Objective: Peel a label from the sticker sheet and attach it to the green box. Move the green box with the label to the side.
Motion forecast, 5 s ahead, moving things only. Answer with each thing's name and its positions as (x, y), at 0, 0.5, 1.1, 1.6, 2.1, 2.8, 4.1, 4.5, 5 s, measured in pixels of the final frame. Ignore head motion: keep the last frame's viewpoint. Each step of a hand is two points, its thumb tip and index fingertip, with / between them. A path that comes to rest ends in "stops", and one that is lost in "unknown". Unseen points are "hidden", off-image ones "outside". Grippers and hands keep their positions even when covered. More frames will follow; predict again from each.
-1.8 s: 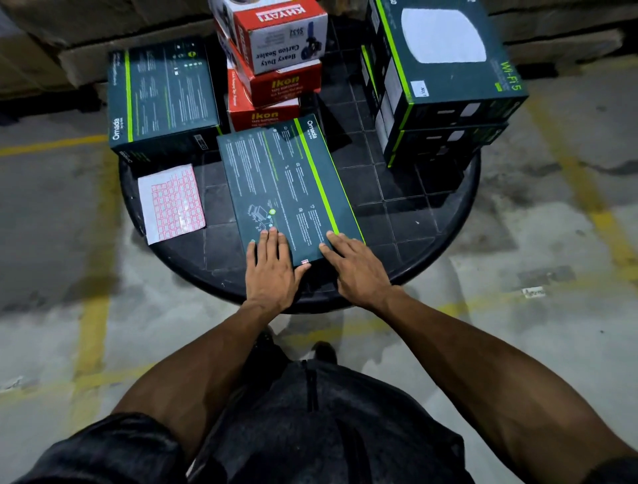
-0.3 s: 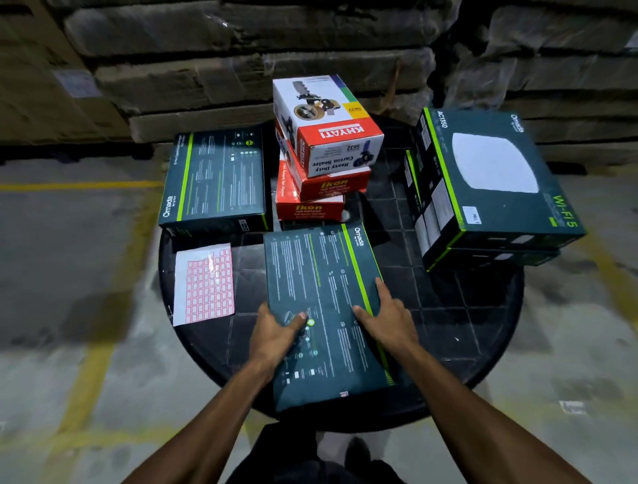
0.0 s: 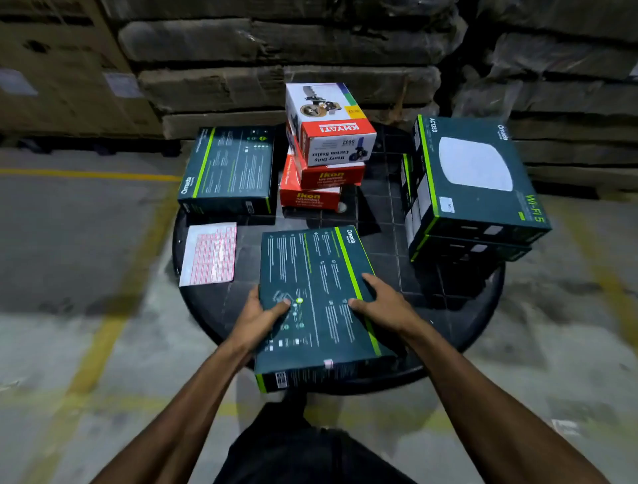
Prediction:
green Omada Wi-Fi access point box: (317, 301) (314, 251) (312, 259) (304, 265) (305, 280) (302, 280) (297, 290) (324, 249) (383, 206)
left hand: (291, 301)/(275, 284) (234, 283)/(247, 270) (251, 233)/(241, 229) (253, 224)/(248, 229) (275, 284)/(262, 256) (275, 340)/(269, 307) (272, 308)/(247, 277) (295, 265)/(267, 227) (351, 217)/(322, 173)
right hand: (348, 302)/(364, 274) (402, 264)/(382, 242) (367, 229)/(385, 211) (345, 239)/(361, 216) (330, 292)/(342, 265) (328, 332)/(332, 304) (313, 304)/(343, 275) (351, 263)/(379, 230) (413, 226)/(451, 193)

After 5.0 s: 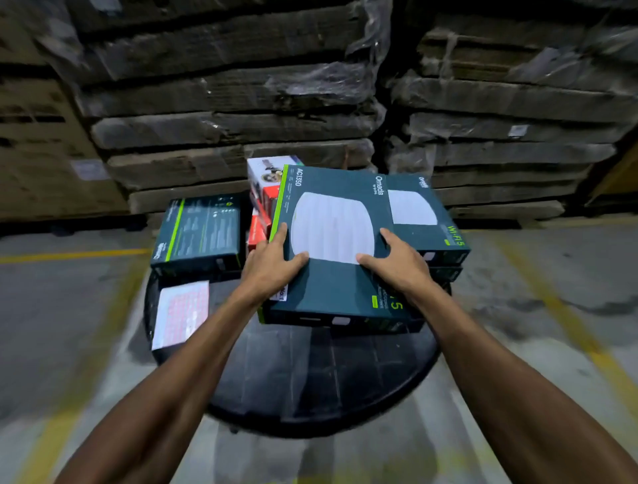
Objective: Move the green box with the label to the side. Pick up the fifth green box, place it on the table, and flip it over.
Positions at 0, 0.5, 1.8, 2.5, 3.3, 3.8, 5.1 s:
green Omada Wi-Fi access point box: (337, 245) (379, 234) (376, 211) (396, 209) (411, 202) stops
green Omada network switch box: (201, 234) (201, 234) (201, 234) (201, 234) (201, 227) (208, 231) (270, 327)
left hand: (310, 252)/(283, 222) (366, 222)/(347, 194) (410, 232)/(394, 207) (341, 238)/(328, 225) (170, 245)/(159, 235) (182, 237)/(164, 230) (238, 364)/(223, 343)
right hand: (359, 254)/(384, 227) (414, 230)/(440, 211) (449, 208)/(451, 200) (392, 208)/(391, 207) (215, 232)/(230, 216) (210, 230)/(232, 216) (290, 367)/(305, 330)

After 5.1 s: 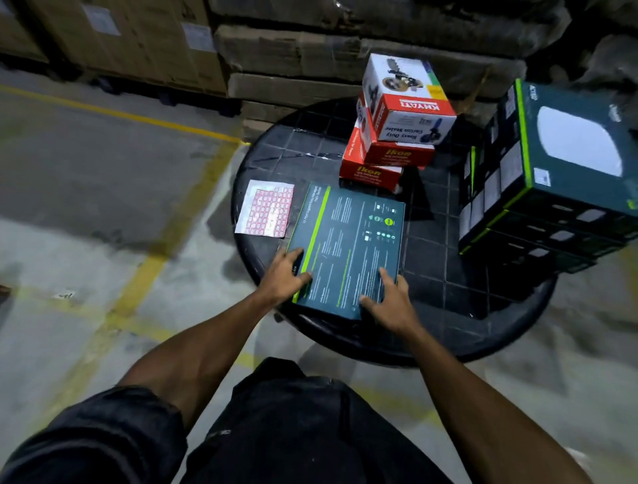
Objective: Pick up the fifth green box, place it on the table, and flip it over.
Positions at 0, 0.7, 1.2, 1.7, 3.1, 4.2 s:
green Omada network switch box: (345, 251) (348, 220) (356, 173) (351, 193) (337, 227) (335, 256)
left hand: (309, 275)/(299, 251) (301, 252)/(291, 222) (311, 170)/(304, 132) (305, 170)/(303, 146) (290, 285)/(290, 245) (322, 193)/(304, 176)
right hand: (359, 297)/(382, 267) (369, 271)/(404, 245) (388, 193)/(426, 161) (395, 204)/(420, 180) (359, 283)/(380, 270) (367, 210)/(401, 199)

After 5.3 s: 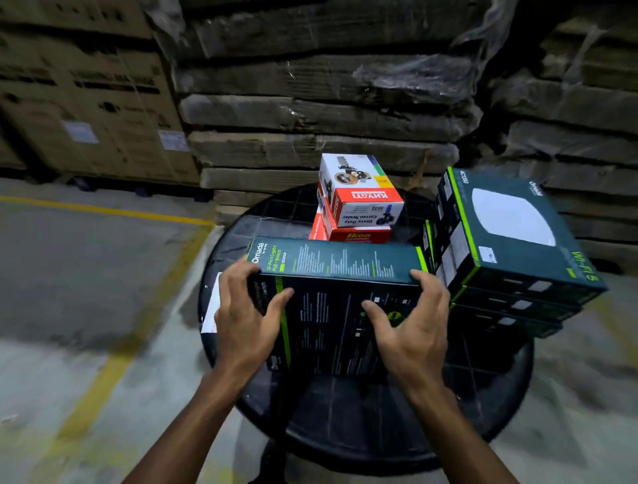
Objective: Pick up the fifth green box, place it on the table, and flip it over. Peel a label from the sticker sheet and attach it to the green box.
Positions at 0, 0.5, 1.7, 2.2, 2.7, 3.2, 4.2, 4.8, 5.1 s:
green Omada network switch box: (334, 299) (335, 324) (320, 339) (318, 328) (323, 321) stops
sheet of red and white stickers: (212, 305) (212, 305) (212, 305) (212, 305) (212, 305) (229, 298) (227, 302) stops
left hand: (287, 290)/(257, 267) (282, 341)/(248, 329) (294, 280)/(286, 261) (279, 357)/(275, 334) (257, 340)/(258, 323) (223, 297)/(222, 281) (225, 304)/(225, 276) stops
right hand: (365, 302)/(410, 271) (368, 351)/(421, 331) (338, 291)/(358, 268) (321, 348)/(334, 324) (325, 345)/(330, 326) (255, 291)/(258, 289) (238, 285)/(245, 281) (232, 282)/(237, 280) (227, 281)/(233, 282)

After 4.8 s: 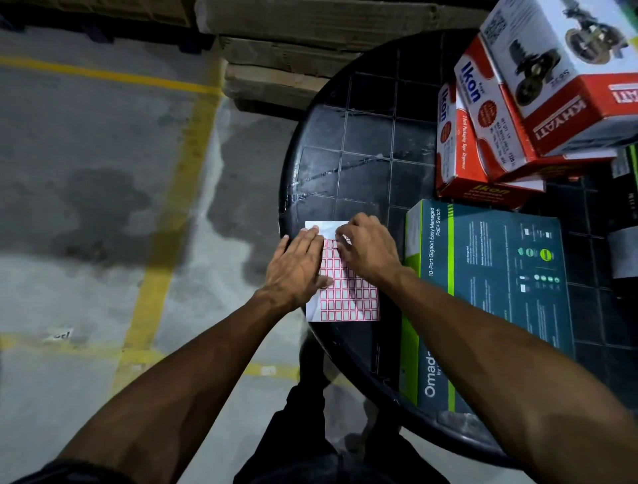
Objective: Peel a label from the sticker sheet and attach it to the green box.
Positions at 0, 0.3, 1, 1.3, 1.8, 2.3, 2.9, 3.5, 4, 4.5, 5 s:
green Omada network switch box: (488, 299) (488, 299) (488, 299) (488, 299) (477, 305) (486, 311) (496, 323) (498, 324) stops
sheet of red and white stickers: (341, 272) (341, 273) (342, 274) (346, 281) (394, 327) outside stops
small red and white label: hidden hidden (334, 241) (380, 257) (559, 341) (583, 391) (600, 409) (543, 454) (541, 455) (530, 450) (530, 450)
left hand: (334, 273)/(320, 226) (334, 275)/(319, 229) (332, 275)/(319, 234) (334, 280)/(318, 236) (379, 312)/(372, 282) (473, 407)/(435, 346) (489, 438)/(446, 370) (465, 455)/(476, 420) (493, 457)/(511, 419) (498, 459)/(511, 419) (497, 460)/(510, 420)
right hand: (338, 239)/(339, 231) (329, 236)/(332, 234) (336, 236)/(335, 239) (388, 252)/(381, 259) (539, 368)/(556, 340) (552, 423)/(572, 377) (570, 445)/(590, 395) (537, 447)/(540, 443) (533, 447)/(538, 447) (525, 439)/(528, 436) (525, 438)/(528, 435)

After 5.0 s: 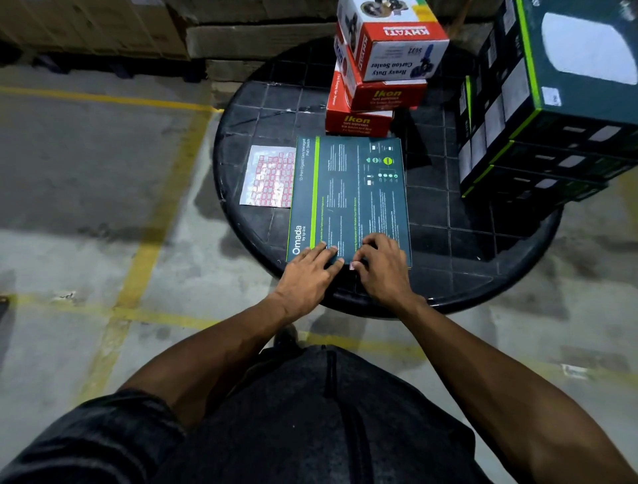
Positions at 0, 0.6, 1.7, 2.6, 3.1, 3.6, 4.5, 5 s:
left hand: (328, 272)/(343, 250) (328, 272)/(342, 250) (327, 273)/(343, 250) (327, 275)/(342, 251) (328, 267)/(337, 260) (327, 275)/(333, 260) stops
right hand: (353, 262)/(357, 262) (352, 262)/(357, 262) (348, 260)/(355, 256) (351, 260)/(357, 256) (376, 288)/(369, 261) (363, 272)/(369, 261) (360, 266)/(370, 268) (354, 269)/(371, 267)

